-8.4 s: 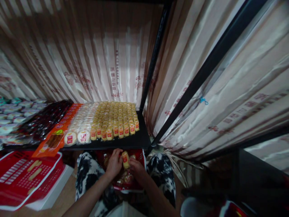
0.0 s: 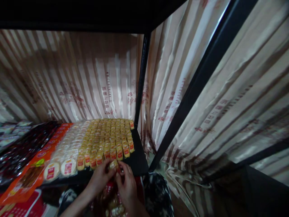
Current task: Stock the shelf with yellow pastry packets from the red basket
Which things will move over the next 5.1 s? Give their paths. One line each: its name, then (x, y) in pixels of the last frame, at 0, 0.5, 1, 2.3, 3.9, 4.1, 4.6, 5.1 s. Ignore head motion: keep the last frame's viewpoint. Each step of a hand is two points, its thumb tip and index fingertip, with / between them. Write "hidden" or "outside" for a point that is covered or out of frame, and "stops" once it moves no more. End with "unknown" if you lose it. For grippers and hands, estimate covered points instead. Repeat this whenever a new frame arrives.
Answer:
yellow pastry packet: (114, 165) (131, 124) (134, 125) (132, 126) stops
left hand: (115, 168)/(115, 162) (129, 123)/(129, 119) (133, 124)/(134, 123) (132, 147)/(135, 145) unknown
right hand: (120, 174)/(118, 163) (133, 135)/(134, 126) (137, 131)/(136, 129) (137, 133)/(135, 132) unknown

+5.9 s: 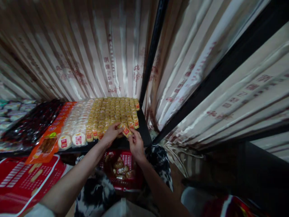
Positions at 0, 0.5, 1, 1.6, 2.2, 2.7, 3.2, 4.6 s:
yellow pastry packet: (126, 131) (140, 101) (140, 105) (140, 107) stops
yellow pastry packet: (136, 124) (136, 124) (136, 124) (136, 124) (136, 124) (136, 124) (142, 134) (149, 133)
left hand: (126, 128)/(124, 124) (139, 103)/(140, 99) (140, 105)/(139, 105) (139, 104)/(138, 103) (141, 109)/(142, 109) (134, 140)/(139, 139) (139, 131)/(142, 131) (137, 124)/(138, 122)
right hand: (131, 135)/(129, 129) (143, 108)/(142, 104) (144, 107)/(140, 108) (143, 108)/(138, 111) unknown

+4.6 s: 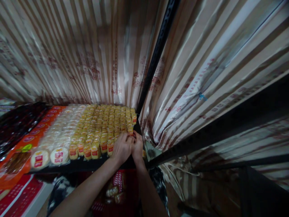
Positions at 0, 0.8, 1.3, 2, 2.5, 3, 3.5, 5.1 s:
yellow pastry packet: (144, 154) (136, 151) (141, 150) (133, 141) (131, 138) stops
left hand: (131, 141)/(133, 138) (131, 156)/(135, 148) (136, 153)/(137, 145) (128, 154)/(133, 147) (127, 157)/(132, 151) (126, 157)/(130, 151) (128, 159)/(131, 148) unknown
right hand: (133, 138)/(133, 131) (141, 155)/(139, 147) (138, 165)/(140, 156) (134, 142)/(137, 137) (131, 141)/(134, 135) (134, 140)/(135, 136) (132, 140)/(132, 136) unknown

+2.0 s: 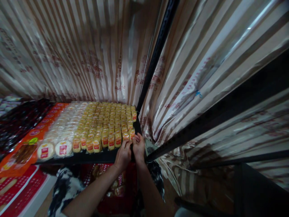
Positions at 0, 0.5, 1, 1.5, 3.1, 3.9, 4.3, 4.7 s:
yellow pastry packet: hidden hidden hidden hidden hidden hidden (108, 176) (113, 170)
left hand: (128, 148)/(133, 142) (127, 152)/(132, 146) (126, 151)/(130, 146) (129, 154)/(131, 143) unknown

